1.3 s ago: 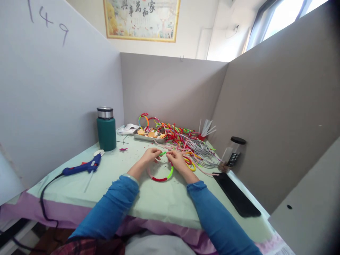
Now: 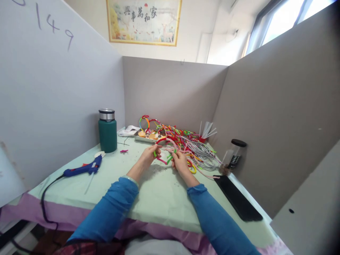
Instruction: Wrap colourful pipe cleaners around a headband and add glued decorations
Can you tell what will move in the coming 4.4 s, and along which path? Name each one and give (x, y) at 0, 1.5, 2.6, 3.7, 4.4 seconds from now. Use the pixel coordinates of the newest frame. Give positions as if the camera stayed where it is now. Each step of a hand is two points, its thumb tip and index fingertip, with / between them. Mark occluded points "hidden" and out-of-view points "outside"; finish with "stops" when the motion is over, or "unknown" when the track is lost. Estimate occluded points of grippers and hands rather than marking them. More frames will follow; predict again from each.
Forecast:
headband wrapped in pink, green and red: (166, 152) (165, 148) (162, 160) (162, 172) (161, 169)
left hand: (158, 143)/(162, 147) (163, 152)/(161, 152) (159, 146)/(160, 149) (164, 155)/(163, 160) (163, 149)/(159, 158)
right hand: (172, 153)/(172, 157) (166, 156)/(166, 162) (168, 154)/(167, 157) (167, 157)/(166, 162) (169, 154)/(169, 158)

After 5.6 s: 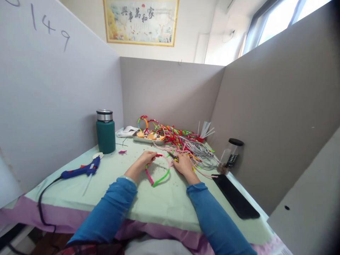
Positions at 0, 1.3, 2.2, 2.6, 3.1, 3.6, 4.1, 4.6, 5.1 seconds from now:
yellow-handled scissors: (177, 159) (186, 166) stops
left hand: (160, 153)/(155, 158) (159, 154)/(162, 150) (162, 153)/(164, 151) (163, 153)/(163, 151) (161, 152)/(161, 157) stops
right hand: (175, 161)/(177, 159) (169, 152)/(169, 150) (163, 156)/(163, 153) (163, 160)/(160, 160) (163, 157)/(160, 155) (165, 158)/(164, 159) stops

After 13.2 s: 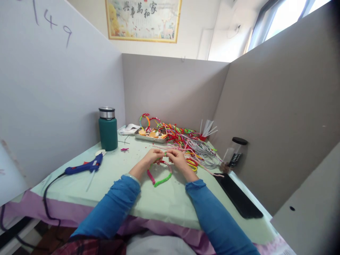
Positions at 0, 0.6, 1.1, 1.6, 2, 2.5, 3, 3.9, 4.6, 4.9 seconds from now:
yellow-handled scissors: (190, 164) (190, 164) (190, 164) (190, 164) (190, 164) (190, 164) (190, 164) (190, 164) (183, 162) (182, 160)
short green pipe cleaner: (165, 154) (165, 154) (165, 153) (165, 156) (165, 158) (164, 157) (161, 159) (160, 155) (156, 155) (157, 152)
left hand: (167, 155)/(164, 157) (167, 155)/(165, 157) (165, 155)/(163, 157) (163, 156)/(164, 157) (163, 157)/(164, 159) (165, 158)/(165, 160) (164, 157)/(163, 158) (164, 154)/(163, 155) (161, 152)/(159, 151) (161, 150)/(160, 149)
right hand: (167, 154)/(166, 156) (168, 154)/(166, 156) (167, 154)/(165, 156) (168, 156)/(166, 157) (168, 159)/(166, 160) (168, 156)/(166, 158) (167, 155)/(166, 156) (167, 155)/(165, 157) (185, 162)/(184, 162) (183, 162)/(183, 161)

